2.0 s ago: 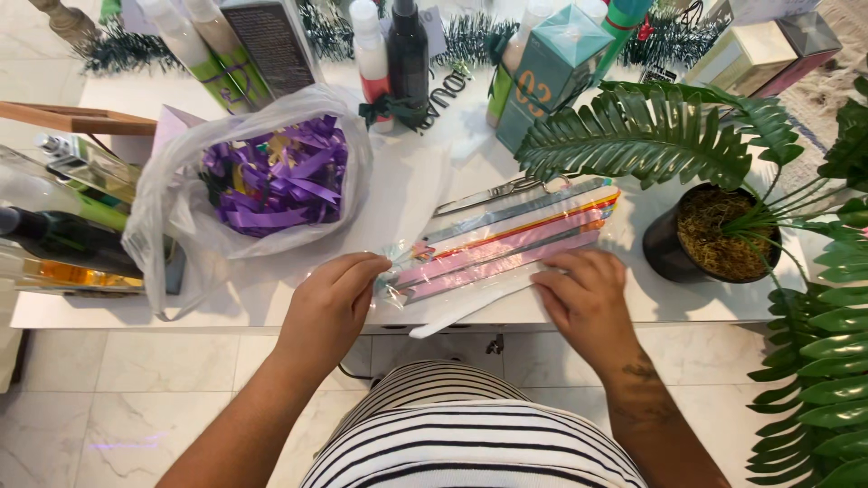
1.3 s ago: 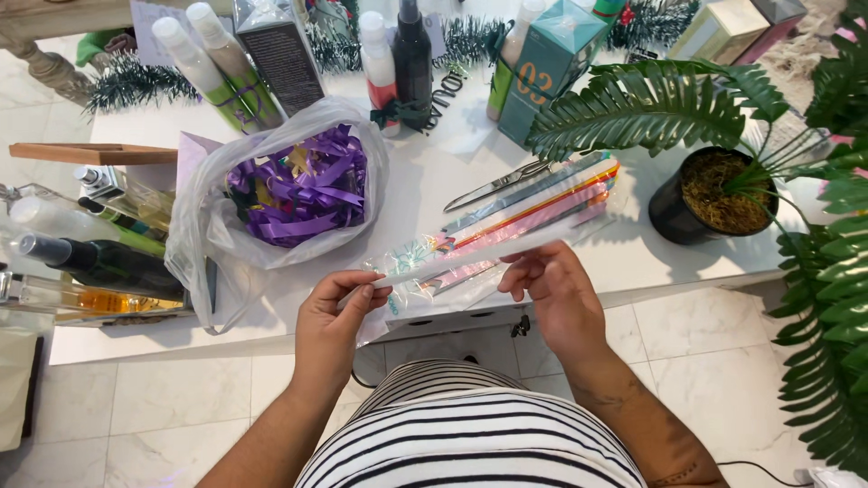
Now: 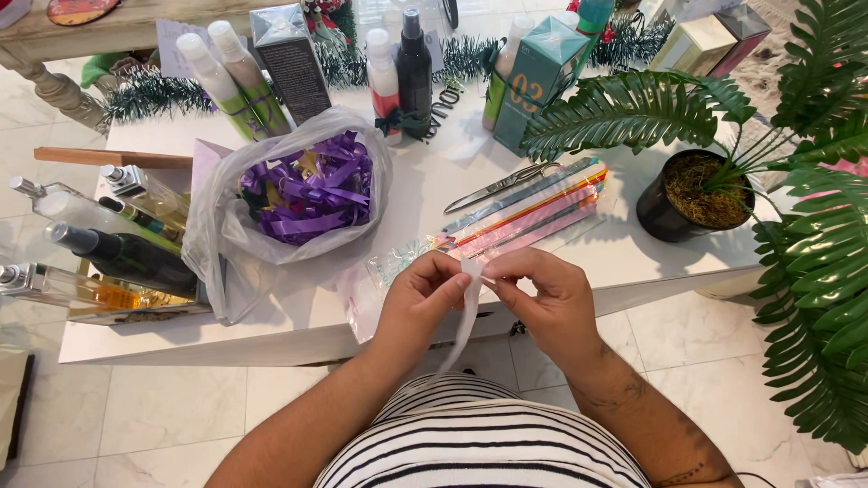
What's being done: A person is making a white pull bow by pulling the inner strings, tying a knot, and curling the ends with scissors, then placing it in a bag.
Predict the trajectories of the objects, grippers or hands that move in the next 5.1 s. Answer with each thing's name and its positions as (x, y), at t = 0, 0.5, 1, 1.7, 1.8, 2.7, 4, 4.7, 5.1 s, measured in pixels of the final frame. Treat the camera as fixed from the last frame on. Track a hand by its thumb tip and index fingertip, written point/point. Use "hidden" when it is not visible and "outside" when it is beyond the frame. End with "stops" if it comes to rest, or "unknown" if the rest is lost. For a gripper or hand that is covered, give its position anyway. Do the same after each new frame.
white ribbon pull bow: (469, 304) (458, 292) (469, 291) (489, 280) (491, 278) (495, 272) (469, 268) (452, 276) (446, 277)
left hand: (464, 274)/(464, 275) (445, 269)/(445, 267) (461, 282)/(461, 280) (486, 295)/(479, 283) (490, 295)/(483, 280) (481, 269)/(484, 276) (461, 265)/(455, 264) (445, 281)/(439, 279) (440, 281)/(436, 278)
right hand: (489, 279)/(486, 268) (478, 335)/(472, 325) (473, 305)/(463, 296) (491, 289)/(490, 278) (496, 289)/(496, 276) (496, 305)/(490, 297) (497, 191)/(490, 184) (486, 171)/(484, 162) (496, 158)/(497, 150)

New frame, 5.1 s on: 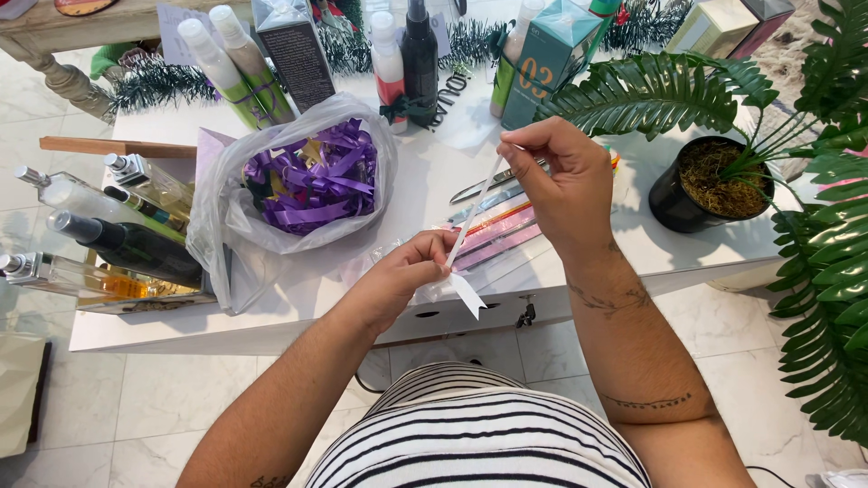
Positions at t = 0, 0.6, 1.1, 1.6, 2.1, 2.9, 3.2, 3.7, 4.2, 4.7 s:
white ribbon pull bow: (453, 268) (448, 274) (439, 280) (431, 285) (437, 287) (438, 257) (450, 245) (446, 250) (450, 265) (459, 261)
left hand: (447, 273)/(442, 269) (440, 272)/(437, 270) (433, 275)/(432, 272) (428, 282)/(413, 279) (429, 289)/(421, 287) (446, 265)/(440, 265) (447, 249)/(444, 234) (413, 233)/(412, 234) (418, 239)/(422, 235) (426, 237)/(431, 234)
right hand: (504, 147)/(505, 139) (529, 123)/(532, 119) (534, 114)/(535, 113) (539, 101)/(542, 100) (540, 103)/(544, 103) (438, 257)/(442, 251) (446, 254)/(449, 255) (464, 245)/(459, 246) (485, 244)/(484, 244) (498, 230)/(492, 234)

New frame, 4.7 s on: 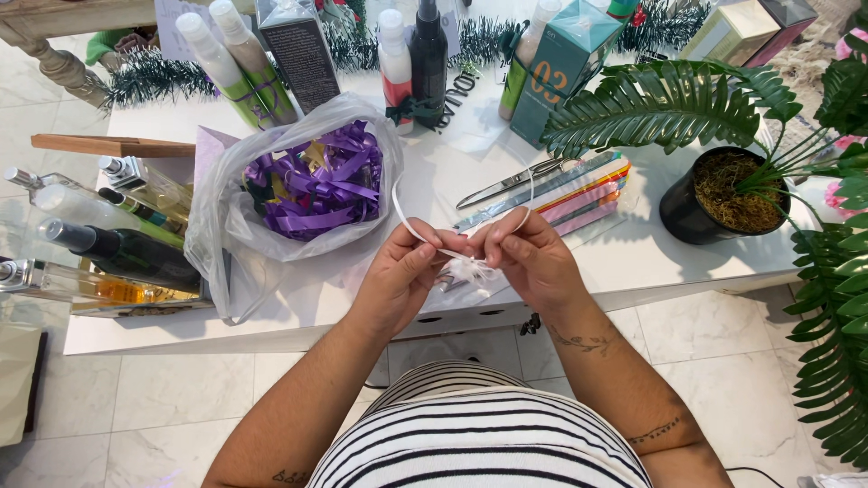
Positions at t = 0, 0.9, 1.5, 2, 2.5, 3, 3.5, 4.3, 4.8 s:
white ribbon pull bow: (465, 270) (457, 271) (442, 287) (449, 269) (445, 264) (445, 265) (446, 267) (447, 261) (468, 236)
left hand: (432, 244)/(437, 241) (463, 266)/(462, 250) (451, 263)/(452, 255) (449, 250)/(439, 246) (453, 256)/(445, 234) (440, 243)/(446, 245) (433, 250)/(442, 251) (431, 254)/(433, 248) (405, 251)/(413, 246)
right hand: (505, 238)/(499, 241) (466, 261)/(465, 253) (465, 244)/(452, 242) (449, 275)/(446, 270) (455, 264)/(455, 227) (455, 253)/(442, 235) (467, 253)/(457, 247) (493, 229)/(473, 235) (535, 211)/(522, 221)

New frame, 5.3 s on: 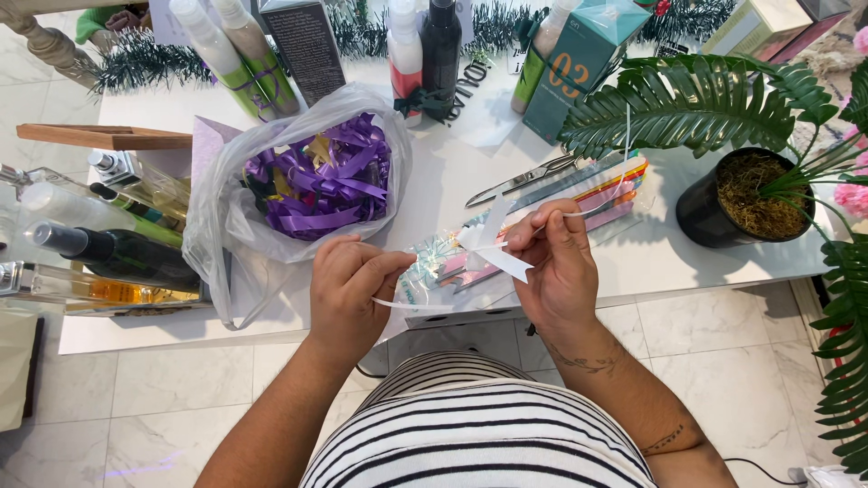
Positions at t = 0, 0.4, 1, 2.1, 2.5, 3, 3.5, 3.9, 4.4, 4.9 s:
white ribbon pull bow: (480, 241) (481, 243) (462, 272) (460, 262) (455, 258) (454, 256) (453, 253) (455, 258) (461, 278) (450, 282)
left hand: (401, 259)/(410, 255) (400, 263)/(405, 262) (426, 282)/(434, 283) (458, 273)/(462, 255) (466, 291)/(455, 237) (454, 272)/(455, 242) (452, 268)/(444, 245) (450, 271)/(446, 258) (449, 282)/(454, 261) (439, 280)/(439, 261)
right hand: (561, 213)/(545, 221) (569, 209)/(552, 216) (476, 267)/(484, 251) (467, 279)/(466, 247) (470, 258)/(475, 247) (466, 262)/(473, 253) (464, 278)/(504, 223) (470, 269)/(474, 246) (488, 270)/(447, 245) (460, 282)/(453, 270)

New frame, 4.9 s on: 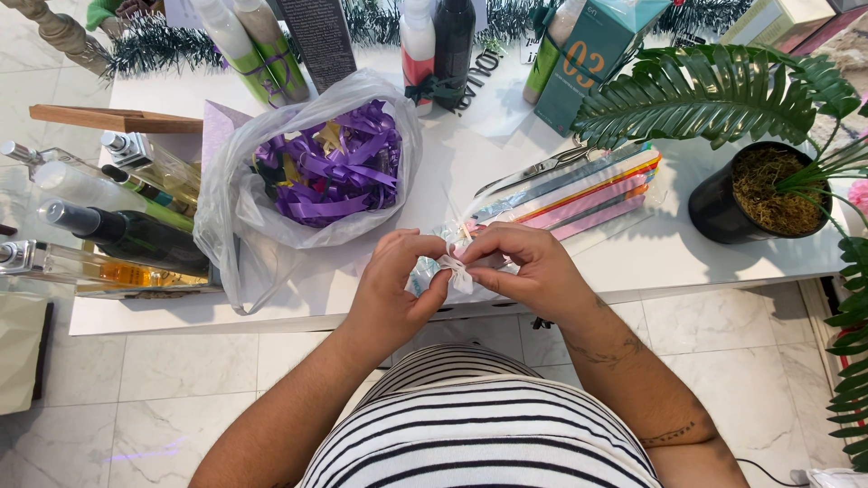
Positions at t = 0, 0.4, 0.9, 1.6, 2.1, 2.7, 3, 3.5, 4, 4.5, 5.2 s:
white ribbon pull bow: (458, 272) (463, 286) (464, 285) (432, 335) (422, 344) (468, 326) (465, 293) (473, 290) (480, 280) (486, 282) (479, 298)
left hand: (448, 271)/(448, 251) (453, 277)/(457, 272) (457, 283)/(458, 273) (446, 265)/(447, 264) (453, 261)/(446, 251) (483, 322)/(483, 316) (476, 304)/(473, 255) (485, 307)/(469, 280) (485, 295)/(479, 286) (483, 292)/(485, 285) (484, 296)/(476, 290)
right hand: (468, 273)/(461, 261) (471, 275)/(467, 276) (475, 274)/(471, 271) (467, 289)/(465, 287) (451, 302)/(455, 301) (593, 207)/(592, 206) (606, 241)/(620, 225) (494, 297)/(482, 292) (492, 287)/(489, 282) stops

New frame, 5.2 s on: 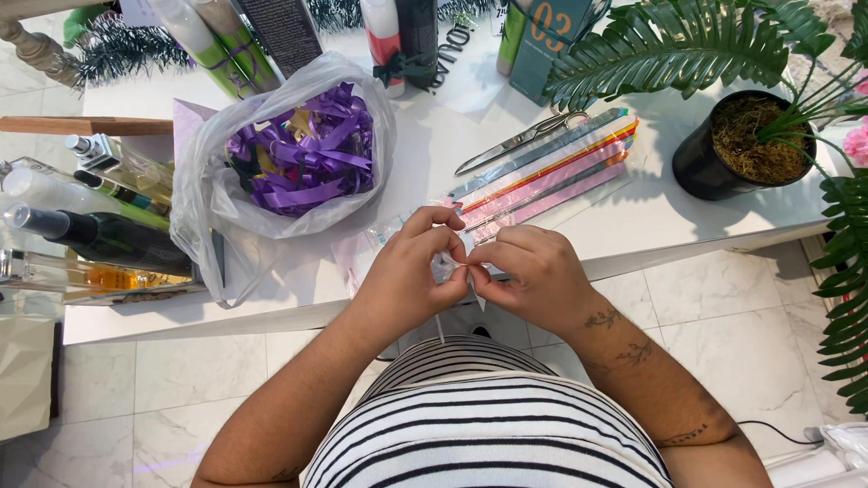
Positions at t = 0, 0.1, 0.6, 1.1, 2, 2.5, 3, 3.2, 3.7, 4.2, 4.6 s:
white ribbon pull bow: (461, 274) (461, 274) (466, 272) (473, 281) (474, 282) (469, 278) (463, 268) (464, 263) (461, 245) (473, 257) (453, 267)
left hand: (466, 272)/(458, 266) (467, 270)/(461, 265) (466, 261)/(468, 263) (471, 275)/(470, 272) (451, 266)/(459, 272) (444, 264)/(441, 278) (440, 246)/(430, 268) (443, 237)/(434, 261) (460, 262)/(461, 235) (463, 267)/(462, 253) (448, 271)/(449, 257)
right hand: (476, 261)/(473, 260) (477, 260)/(473, 261) (482, 257)/(478, 261) (487, 273)/(484, 270) (491, 268)/(497, 279) (498, 259)/(505, 266) (485, 256)/(514, 272) (488, 243)/(509, 263) (482, 241)/(484, 255) (507, 229)/(492, 230) (537, 149)/(526, 140)

